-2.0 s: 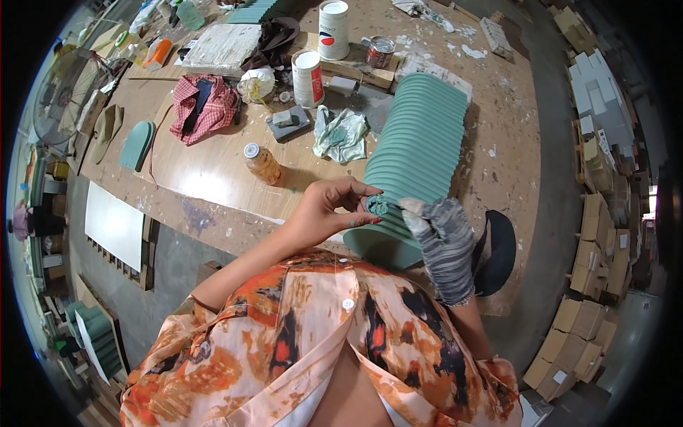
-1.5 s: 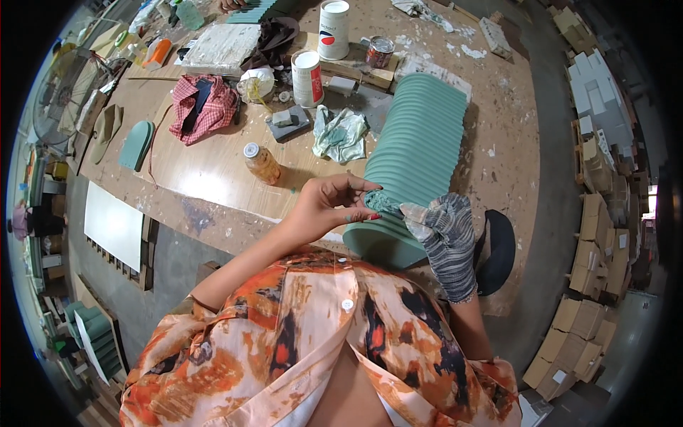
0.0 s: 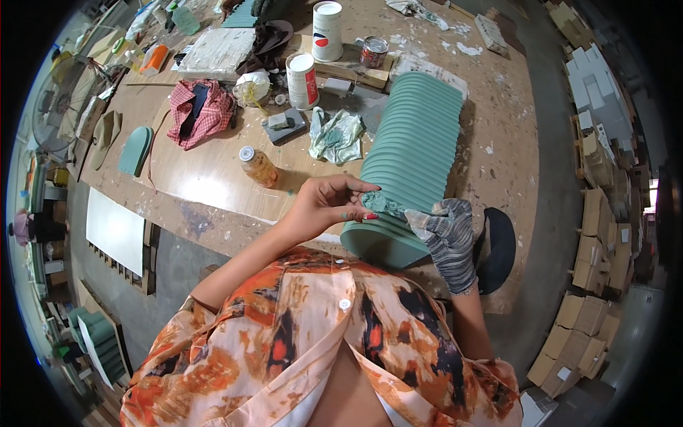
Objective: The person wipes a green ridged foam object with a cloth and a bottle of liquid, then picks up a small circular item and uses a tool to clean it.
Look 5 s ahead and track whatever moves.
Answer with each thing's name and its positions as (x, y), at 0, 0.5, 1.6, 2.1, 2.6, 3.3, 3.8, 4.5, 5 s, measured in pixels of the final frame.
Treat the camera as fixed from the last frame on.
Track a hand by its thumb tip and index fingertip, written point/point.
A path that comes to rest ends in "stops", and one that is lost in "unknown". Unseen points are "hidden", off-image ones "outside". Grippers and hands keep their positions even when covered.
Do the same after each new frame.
small blue cap filled with green putty: (372, 201) (372, 203) (376, 208) (369, 204) (370, 207) (363, 196) (338, 186) stops
small metal scraper blade: (398, 210) (402, 205) (399, 209) (391, 211) (392, 210) (393, 210) (446, 162) (436, 104) (436, 101)
left hand: (363, 213)/(374, 189) (364, 218)/(372, 195) (373, 225)/(377, 201) (369, 219)/(369, 197) (368, 221)/(369, 201) (359, 207)/(363, 188) (338, 197)/(334, 180) stops
right hand: (417, 228)/(415, 217) (419, 212)/(414, 204) (415, 215)/(412, 203) (406, 222)/(406, 215) (406, 220)/(405, 210) (410, 222)/(408, 212) (453, 176)/(448, 164) (444, 105)/(444, 101) (444, 103)/(444, 101)

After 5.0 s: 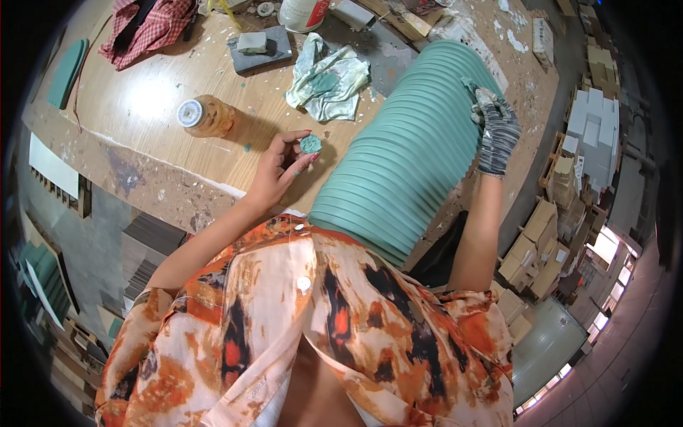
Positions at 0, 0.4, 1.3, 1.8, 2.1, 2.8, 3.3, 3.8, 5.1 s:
small metal scraper blade: (471, 88) (471, 91) (503, 83) (483, 56) (476, 53) (473, 48) (471, 48) (479, 47) (463, 38)
right hand: (480, 97)/(480, 92) (479, 95)/(478, 91) (507, 92)/(508, 84) (494, 61)/(491, 49) (485, 59)/(480, 48) (484, 55)/(481, 44) (482, 55)/(479, 45) (491, 53)/(490, 43) (470, 43)/(465, 34)

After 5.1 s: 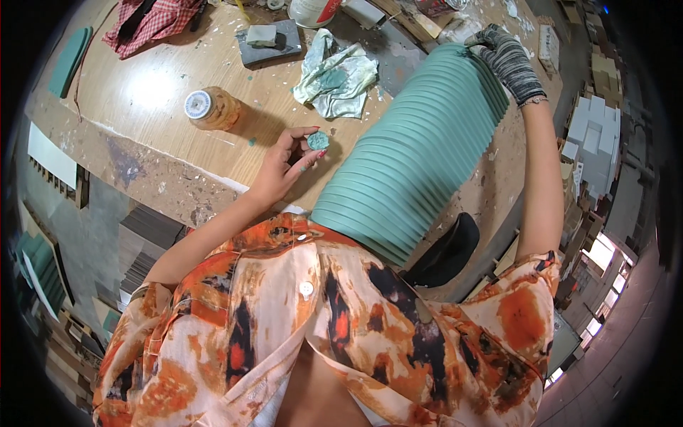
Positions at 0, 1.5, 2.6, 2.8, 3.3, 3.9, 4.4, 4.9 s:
small blue cap filled with green putty: (317, 141) (320, 139) (346, 222) (356, 234) (364, 245) (363, 247) (364, 248) (352, 248)
small metal scraper blade: (473, 43) (493, 56) (423, 232) (400, 251) (392, 256) (391, 251) (393, 254) (388, 258)
left hand: (316, 155)/(314, 131) (318, 152)/(316, 129) (338, 236)/(352, 207) (344, 249)/(359, 223) (355, 260)/(370, 231) (356, 262)/(373, 235) (354, 264)/(371, 237) (342, 265)/(360, 236)
right hand: (480, 48)/(475, 39) (504, 62)/(506, 50) (426, 252)/(438, 229) (406, 265)/(412, 251) (405, 268)/(406, 257) (407, 264)/(406, 253) (406, 267)/(405, 257) (399, 277)/(400, 260)

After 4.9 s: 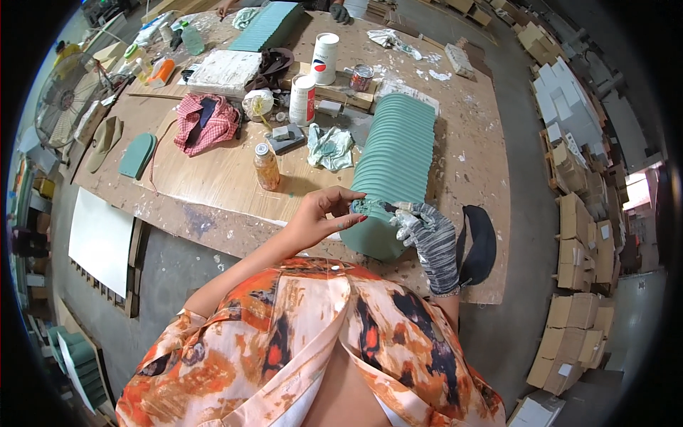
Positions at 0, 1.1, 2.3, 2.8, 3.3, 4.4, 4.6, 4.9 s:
small blue cap filled with green putty: (361, 207) (416, 223) (419, 212) stops
small metal scraper blade: (387, 207) (444, 124) (420, 107) (418, 107) (420, 107) (419, 107) (422, 107) (428, 106)
left hand: (359, 221)/(363, 200) (408, 233)/(418, 214) (415, 225)/(416, 206) stops
right hand: (402, 217)/(397, 207) (449, 131)/(446, 124) (433, 106)/(424, 98) (433, 108)/(423, 101) (433, 108)/(425, 100) (431, 107)/(423, 98) (432, 108)/(424, 100) (437, 105)/(436, 99)

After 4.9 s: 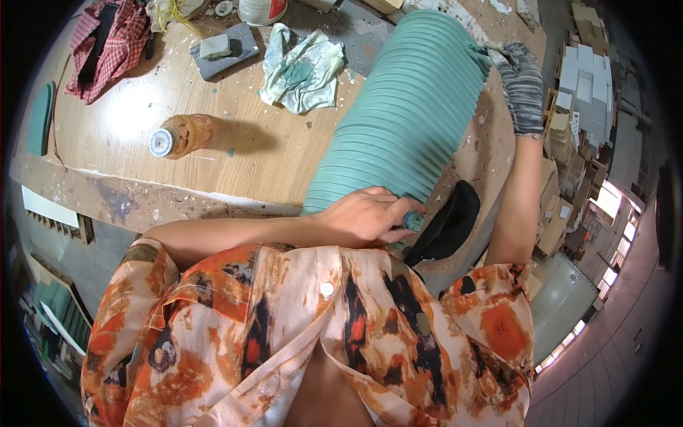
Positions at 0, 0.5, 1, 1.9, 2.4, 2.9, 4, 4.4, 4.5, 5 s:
small metal scraper blade: (481, 47) (491, 51) (481, 44) (490, 56) (497, 75) (493, 64) (504, 76) (508, 81) (501, 70) (497, 73)
right hand: (495, 55)/(497, 46) (504, 65)/(502, 57) (491, 52)/(492, 44) (500, 64)/(502, 55) (511, 85)/(511, 78) (508, 77)/(508, 69) (507, 88)/(505, 81) (509, 82)/(506, 76) (506, 85)/(506, 76) (497, 84)/(498, 75)

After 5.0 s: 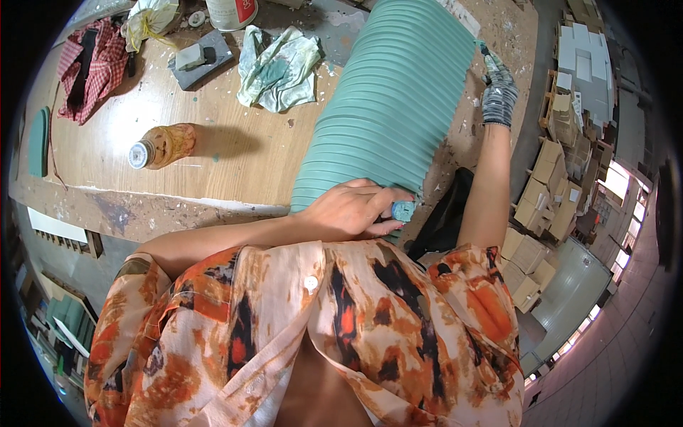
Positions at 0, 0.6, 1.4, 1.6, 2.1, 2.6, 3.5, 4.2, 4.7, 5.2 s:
small blue cap filled with green putty: (402, 210) (402, 211) (400, 206) (394, 209) (333, 218) (319, 228) (314, 234) (334, 205) (373, 222) (372, 218)
small metal scraper blade: (486, 52) (486, 53) (511, 90) (503, 138) (362, 220) (338, 240) (336, 239) (413, 187) (448, 162) (436, 158)
left hand: (394, 227)/(407, 199) (394, 227)/(408, 199) (391, 224)/(403, 195) (382, 228)/(398, 197) (328, 235)/(338, 205) (312, 243)/(322, 218) (307, 250)/(317, 223) (329, 225)/(337, 197) (361, 234)/(381, 214) (359, 231)/(379, 210)
right hand: (487, 64)/(487, 55) (493, 67)/(487, 54) (507, 110)/(509, 99) (501, 160)/(504, 143) (388, 237)/(389, 226) (357, 257)/(357, 245) (353, 255)/(355, 243) (395, 242)/(397, 231) (453, 176)/(445, 165) (441, 166)/(447, 159)

